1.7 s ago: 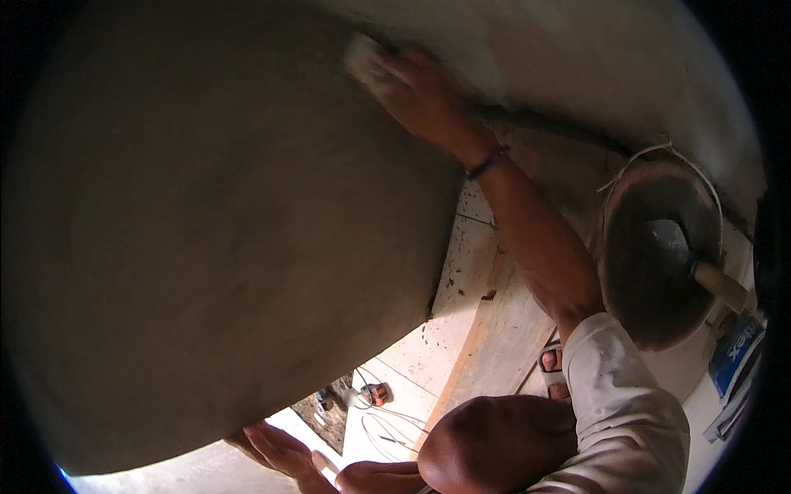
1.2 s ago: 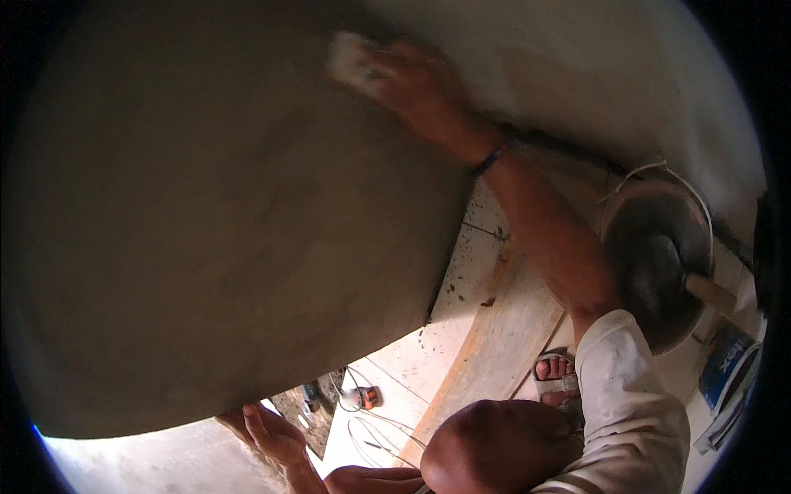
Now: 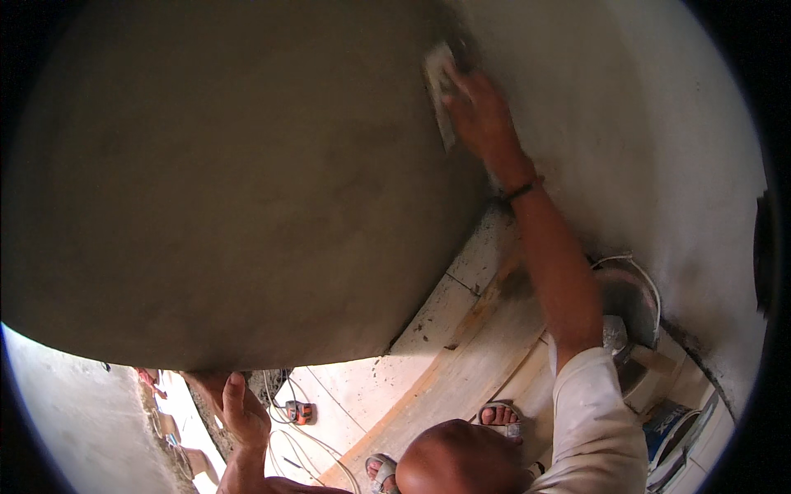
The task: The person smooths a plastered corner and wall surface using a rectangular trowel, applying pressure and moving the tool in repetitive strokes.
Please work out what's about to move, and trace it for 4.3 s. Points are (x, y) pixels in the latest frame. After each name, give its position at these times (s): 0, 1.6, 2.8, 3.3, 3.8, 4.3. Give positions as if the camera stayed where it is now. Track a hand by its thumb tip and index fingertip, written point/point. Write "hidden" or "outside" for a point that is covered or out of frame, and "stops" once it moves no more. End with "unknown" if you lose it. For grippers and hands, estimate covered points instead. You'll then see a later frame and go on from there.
rectangular plastering trowel: (441, 94) (427, 87) (450, 158) (428, 70) outside (382, 67)
left hand: (229, 378)/(184, 343) (235, 382)/(186, 343) (237, 380)/(187, 342) (240, 383)/(193, 350) (245, 380)/(188, 343) (247, 375)/(187, 343)
right hand: (447, 96)/(447, 64) (438, 97)/(436, 64) (453, 159)/(455, 132) (437, 74)/(437, 44) (393, 5)/outside (394, 71)/(395, 27)

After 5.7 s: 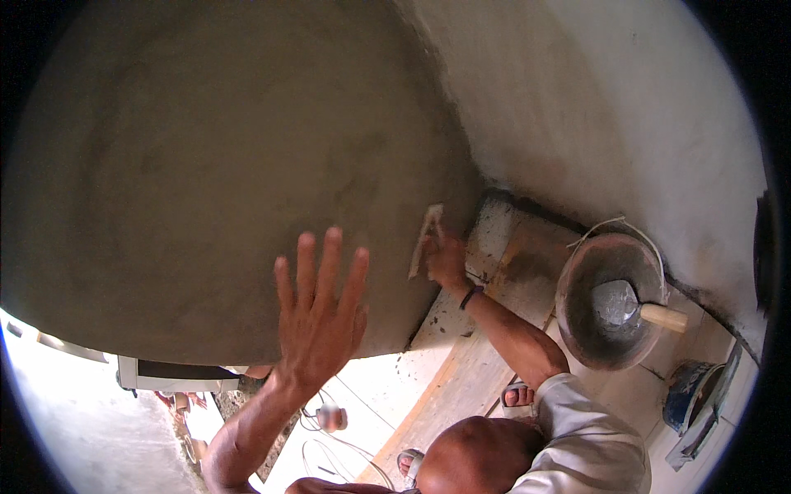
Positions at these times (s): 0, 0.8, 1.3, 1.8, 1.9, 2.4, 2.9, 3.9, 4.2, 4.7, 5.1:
rectangular plastering trowel: (426, 241) (455, 142) (435, 135) (445, 165) (471, 184) (412, 89) (401, 62) (423, 150) (318, 4) (313, 16) (412, 48)
left hand: (352, 311)/(352, 259) (372, 228)/(375, 177) unknown
right hand: (421, 236)/(427, 214) (455, 154)/(458, 124) (442, 139)/(437, 114) (454, 166)/(452, 148) (473, 177)/(472, 160) (415, 90)/(415, 66) (407, 58)/(403, 32) (421, 136)/(415, 115) (325, 11)/outside (326, 13)/outside (417, 40)/(408, 12)

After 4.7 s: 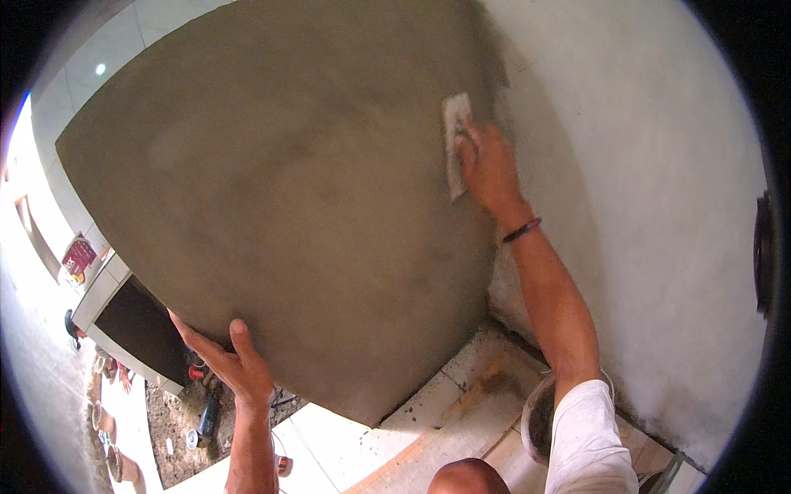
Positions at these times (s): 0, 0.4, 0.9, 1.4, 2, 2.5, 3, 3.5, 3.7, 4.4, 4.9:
rectangular plastering trowel: (456, 144) (504, 200) (491, 100) (502, 210) (484, 113) (461, 310) (464, 306) (462, 310) (435, 356) (430, 327) (421, 368)
left hand: (234, 323)/(175, 309) (245, 326)/(181, 312) (254, 332)/(189, 321) (261, 329)/(189, 319) (245, 327)/(178, 314) (229, 314)/(166, 299) (211, 313)/(160, 287) (191, 316)/(156, 298) (185, 314)/(152, 291) (162, 313)/(141, 293) (182, 306)/(152, 285)
right hand: (467, 149)/(469, 127) (510, 196)/(512, 172) (497, 91)/(499, 74) (511, 195)/(511, 176) (486, 97)/(489, 84) (469, 308)/(473, 301) (462, 306)/(465, 296) (462, 307)/(464, 300) (440, 352)/(446, 343) (437, 327)/(446, 314) (426, 362)/(437, 352)

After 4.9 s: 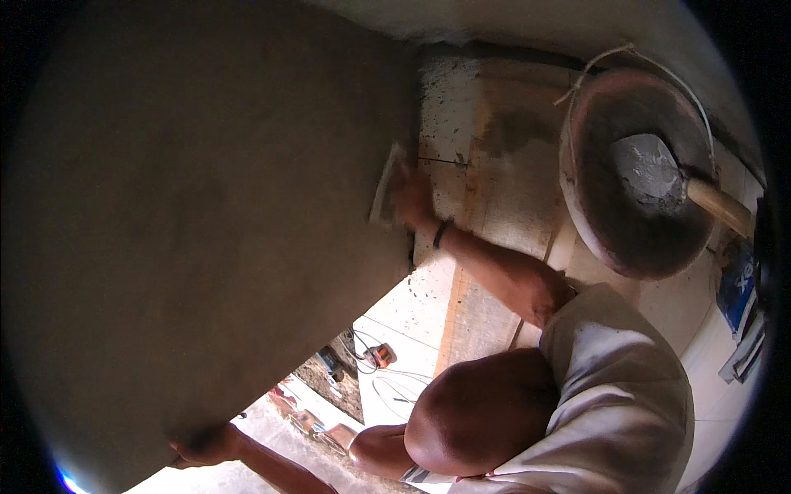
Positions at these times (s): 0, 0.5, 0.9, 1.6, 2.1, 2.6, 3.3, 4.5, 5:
rectangular plastering trowel: (388, 185) (386, 178) (354, 128) (380, 170) (376, 169) (374, 141) (345, 111) (261, 175) (300, 115)
right hand: (385, 174)/(388, 151) (385, 173)/(386, 155) (358, 147)/(347, 125) (378, 150)/(377, 130) (380, 148)/(371, 129) (384, 122)/(380, 107) (352, 124)/(342, 98) (290, 171)/(273, 143) (311, 117)/(299, 97)

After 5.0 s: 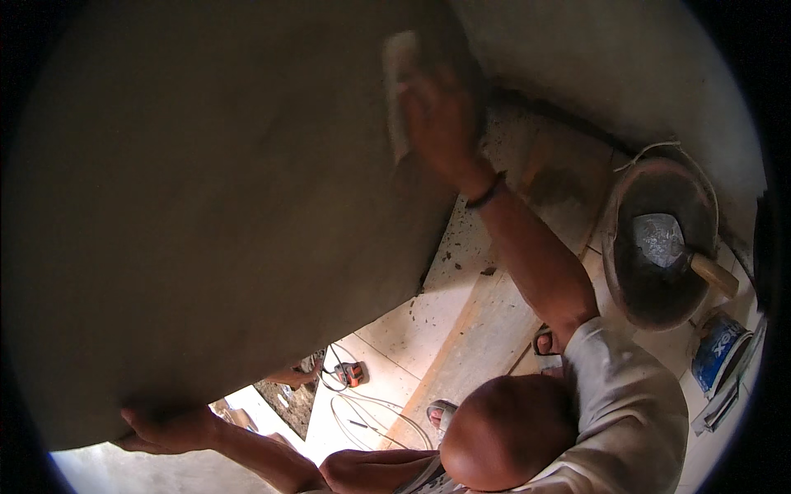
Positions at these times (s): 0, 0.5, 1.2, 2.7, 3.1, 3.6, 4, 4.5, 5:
rectangular plastering trowel: (400, 95) (425, 101) (463, 132) (428, 32) (458, 129) (442, 104) (459, 161) (419, 170) (421, 136)
right hand: (411, 103)/(407, 79) (433, 97)/(434, 74) (463, 116)/(465, 102) (427, 15)/outside (462, 118)/(465, 101) (446, 105)/(445, 84) (464, 153)/(466, 138) (416, 180)/(419, 144) (422, 149)/(421, 122)

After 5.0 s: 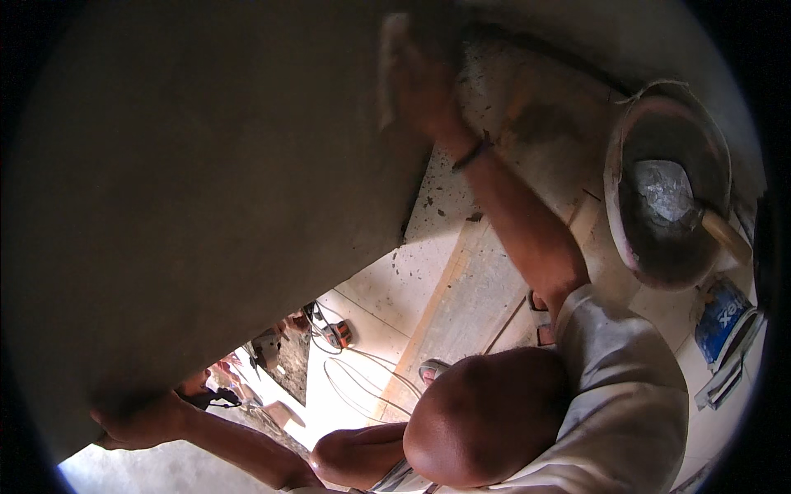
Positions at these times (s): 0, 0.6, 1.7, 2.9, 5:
rectangular plastering trowel: (392, 72) (390, 120) (441, 101) (400, 51) (276, 182)
left hand: (100, 385)/(84, 407) (98, 384)/(86, 400) (105, 365)/(90, 383) (99, 390)/(91, 405) unknown
right hand: (394, 86)/(390, 56) (395, 125)/(396, 93) (445, 92)/(449, 74) (401, 49)/(405, 28) (300, 191)/(279, 148)

